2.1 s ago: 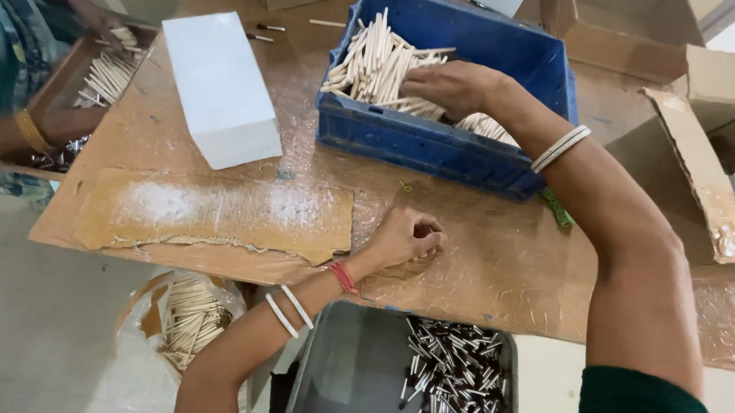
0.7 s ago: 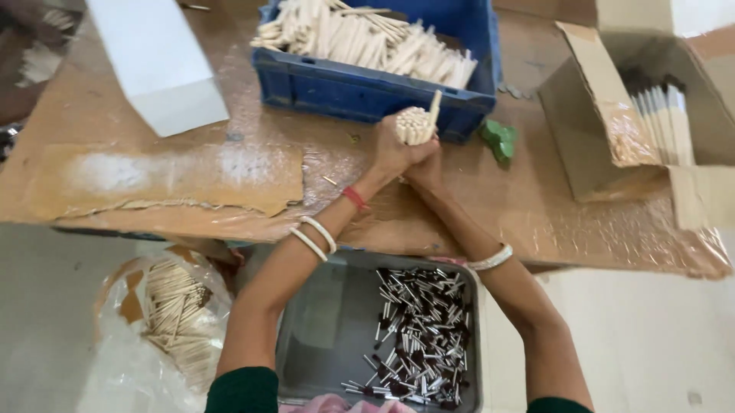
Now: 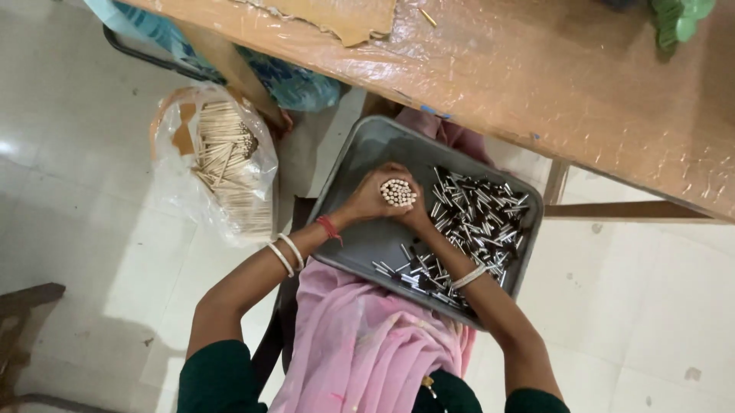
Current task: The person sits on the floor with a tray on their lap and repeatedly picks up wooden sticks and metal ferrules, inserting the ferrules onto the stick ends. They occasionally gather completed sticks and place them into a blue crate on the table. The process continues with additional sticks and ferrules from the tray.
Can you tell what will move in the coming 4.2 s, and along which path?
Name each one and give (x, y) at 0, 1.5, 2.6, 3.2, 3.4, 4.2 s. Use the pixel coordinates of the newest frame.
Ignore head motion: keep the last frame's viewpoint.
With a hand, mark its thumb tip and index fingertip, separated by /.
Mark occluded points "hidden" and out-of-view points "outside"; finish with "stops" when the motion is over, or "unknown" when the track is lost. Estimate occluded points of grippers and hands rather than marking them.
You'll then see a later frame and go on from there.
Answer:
bundle of wooden sticks: (397, 193) (392, 246) (387, 240) (389, 241) (393, 247) (386, 239)
left hand: (410, 210)/(413, 190) (406, 249)/(407, 239) (402, 238)/(407, 229) (400, 238)/(409, 226) (406, 243)/(410, 230) (401, 237)/(402, 223)
right hand: (383, 204)/(391, 178) (414, 231)/(413, 229) (438, 222)/(432, 225) (446, 219)/(440, 222) (420, 228)/(422, 229) (414, 259)/(407, 245)

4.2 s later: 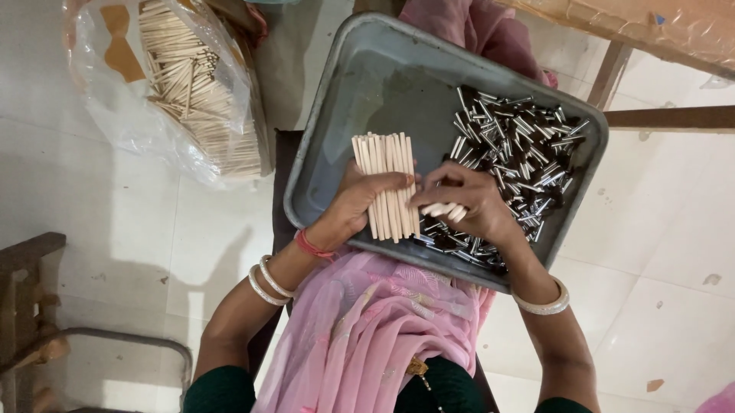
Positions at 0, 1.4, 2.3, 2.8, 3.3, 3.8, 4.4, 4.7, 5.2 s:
left hand: (406, 182)/(408, 162) (401, 170)/(403, 155) (403, 169)/(400, 159) (406, 182)/(412, 163) (394, 171)/(398, 153) (402, 180)/(413, 161) stops
right hand: (425, 212)/(416, 196) (452, 113)/(459, 106) (430, 201)/(413, 188) (458, 136)/(462, 125) (428, 213)/(401, 190) (473, 138)/(462, 139) (466, 119)/(460, 117) (423, 151)/(425, 138) (428, 201)/(409, 193)

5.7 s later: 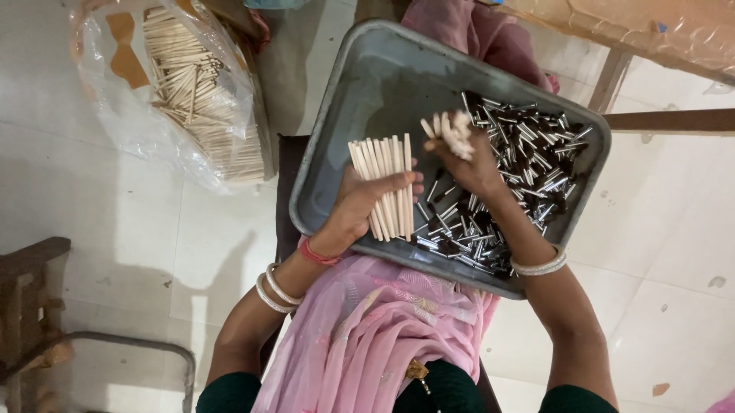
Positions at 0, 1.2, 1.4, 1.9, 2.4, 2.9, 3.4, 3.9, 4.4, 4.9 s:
bundle of wooden sticks: (386, 188) (381, 182) (389, 188) (383, 181) (378, 181) (379, 182) (387, 184) (393, 187) (409, 179) (386, 179)
left hand: (407, 176)/(411, 160) (406, 171)/(405, 156) (416, 182)/(411, 167) (401, 167)/(403, 151) (402, 168)/(402, 154) (399, 169)/(407, 154) (396, 161)/(396, 146) (414, 184)/(419, 164) (419, 182)/(421, 171) (394, 161)/(403, 148)
right hand: (428, 147)/(433, 133) (442, 163)/(443, 150) (417, 158)/(434, 147) (428, 145)/(430, 133) (430, 155)/(435, 146) (448, 128)/(451, 118) (424, 196)/(410, 179) (422, 149)/(431, 132) (417, 162)/(426, 135) (421, 148)/(427, 138)

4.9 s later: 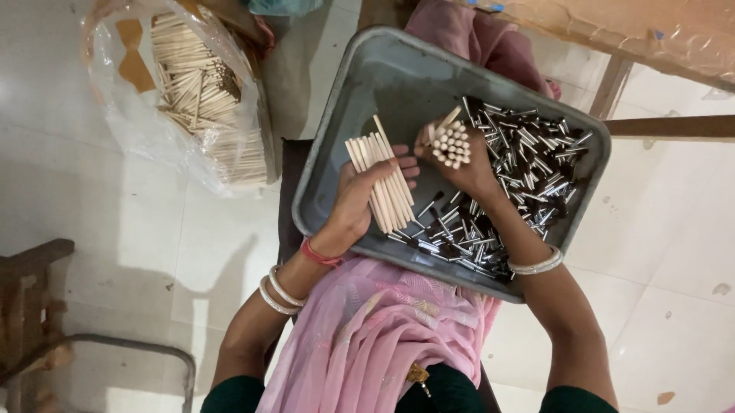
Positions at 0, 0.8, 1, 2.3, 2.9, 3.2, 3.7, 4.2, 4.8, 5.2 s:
bundle of wooden sticks: (385, 181) (403, 200) (389, 190) (404, 195) (478, 152) (455, 140) (419, 202) (416, 198) (451, 136) (440, 145)
left hand: (393, 164)/(402, 150) (404, 176)/(406, 171) (409, 179)/(413, 170) (392, 161)/(393, 149) (391, 165)/(404, 159) (401, 171)/(410, 163) (393, 163)/(409, 163) (392, 166)/(402, 162) (411, 176)/(426, 182) (413, 181)/(425, 189)
right hand: (420, 151)/(426, 141) (426, 198)/(412, 193) (426, 171)/(431, 162) (406, 206)/(396, 186) (440, 155)/(435, 143) (425, 145)/(437, 122) (408, 200)/(398, 192) (406, 186)/(398, 182) (414, 152)/(430, 126) (404, 167)/(413, 147)

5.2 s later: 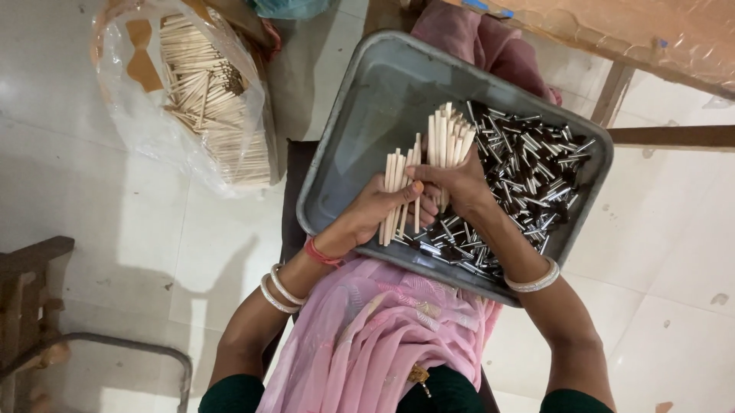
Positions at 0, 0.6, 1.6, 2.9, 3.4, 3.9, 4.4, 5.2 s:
bundle of wooden sticks: (446, 151) (480, 141) (439, 154) (438, 203) (471, 138) (432, 153) (405, 222) (416, 184)
left hand: (419, 185)/(430, 194) (388, 164)/(404, 157) (393, 157)/(407, 154) (396, 164)/(411, 158) (398, 163)/(415, 160) (396, 153)/(409, 152) (403, 163)/(428, 165) (431, 216)/(419, 164)
right hand: (410, 172)/(419, 152) (443, 142)/(453, 127) (408, 177)/(415, 152) (420, 189)/(416, 184) (431, 158)/(442, 141) (406, 183)/(412, 156) (399, 206)/(394, 196) (400, 212)/(392, 172)

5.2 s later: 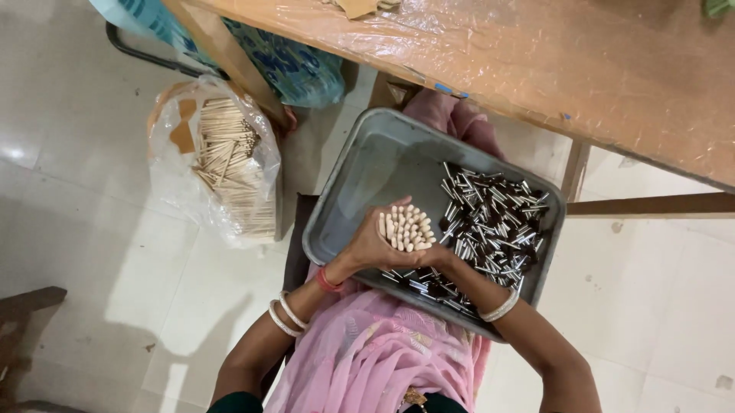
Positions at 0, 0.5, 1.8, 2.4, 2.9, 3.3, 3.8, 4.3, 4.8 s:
bundle of wooden sticks: (407, 228) (534, 102) (588, 22) (594, 29) (592, 17) (622, 11) outside outside outside
left hand: (418, 251)/(407, 208) (529, 151)/(576, 58) (570, 74)/(589, 3) (564, 93)/(597, 14) (560, 70)/(576, 32) outside outside outside outside
right hand: (394, 255)/(387, 220) (541, 122)/(566, 104) outside (559, 27)/(566, 5) (571, 2)/outside outside outside outside outside

